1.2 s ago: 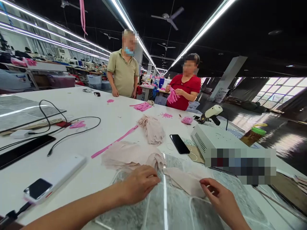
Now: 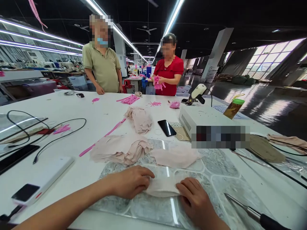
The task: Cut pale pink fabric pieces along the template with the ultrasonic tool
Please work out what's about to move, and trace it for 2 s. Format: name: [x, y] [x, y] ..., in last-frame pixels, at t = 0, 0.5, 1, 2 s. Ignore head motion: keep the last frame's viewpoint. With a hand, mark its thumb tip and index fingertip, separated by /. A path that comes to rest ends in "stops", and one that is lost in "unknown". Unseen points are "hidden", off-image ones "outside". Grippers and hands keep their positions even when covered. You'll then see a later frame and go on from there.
pale pink fabric piece: [163, 187] [175, 195] [170, 190] [177, 188]
left hand: [144, 187]/[141, 194] [160, 204]/[169, 199] [160, 198]/[166, 186] [175, 217]/[184, 196]
right hand: [186, 190]/[177, 188] [201, 197]/[193, 194] [194, 202]/[193, 201] [213, 211]/[203, 196]

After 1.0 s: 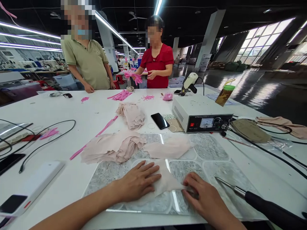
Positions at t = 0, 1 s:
pale pink fabric piece: [162, 182] [168, 179]
left hand: [154, 190]/[160, 177] [168, 206]/[177, 185]
right hand: [186, 189]/[186, 188] [204, 195]/[194, 183]

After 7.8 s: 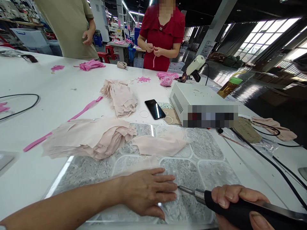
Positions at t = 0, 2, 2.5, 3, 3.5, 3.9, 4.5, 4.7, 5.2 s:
pale pink fabric piece: [146, 182] [131, 174] [112, 198] [142, 198] [144, 194] [143, 186] [154, 180] [157, 177] [156, 176]
black ultrasonic cutting tool: [245, 211] hidden hidden [282, 229] [293, 228] [297, 224] outside outside outside
left hand: [167, 218]/[176, 198] [161, 202]/[169, 192] [163, 191]/[167, 179] [160, 188]/[164, 185] [170, 185]/[169, 182] [171, 184]/[170, 179] [177, 186]/[174, 182] [177, 184]/[171, 180] [174, 183]/[167, 178]

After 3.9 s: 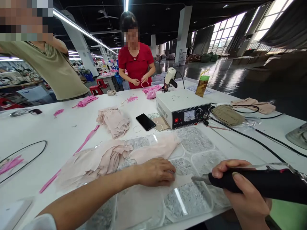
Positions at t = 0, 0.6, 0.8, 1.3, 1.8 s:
pale pink fabric piece: [146, 195] [154, 186] [155, 182] stops
black ultrasonic cutting tool: [252, 182] [258, 175] [261, 172] [260, 170] [252, 170]
right hand: [233, 171]/[231, 167] [234, 164]/[231, 162] [237, 161]/[231, 160] [235, 159]/[231, 159] [233, 161]/[230, 160]

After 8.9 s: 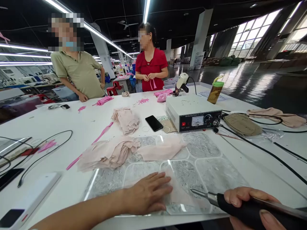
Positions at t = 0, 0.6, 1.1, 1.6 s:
left hand: [166, 211]/[172, 190] [167, 206]/[172, 195] [167, 194]/[172, 192] [170, 199]/[173, 190]
right hand: [256, 205]/[252, 200] [240, 193]/[233, 187] [242, 194]/[235, 188] [251, 205]/[240, 200]

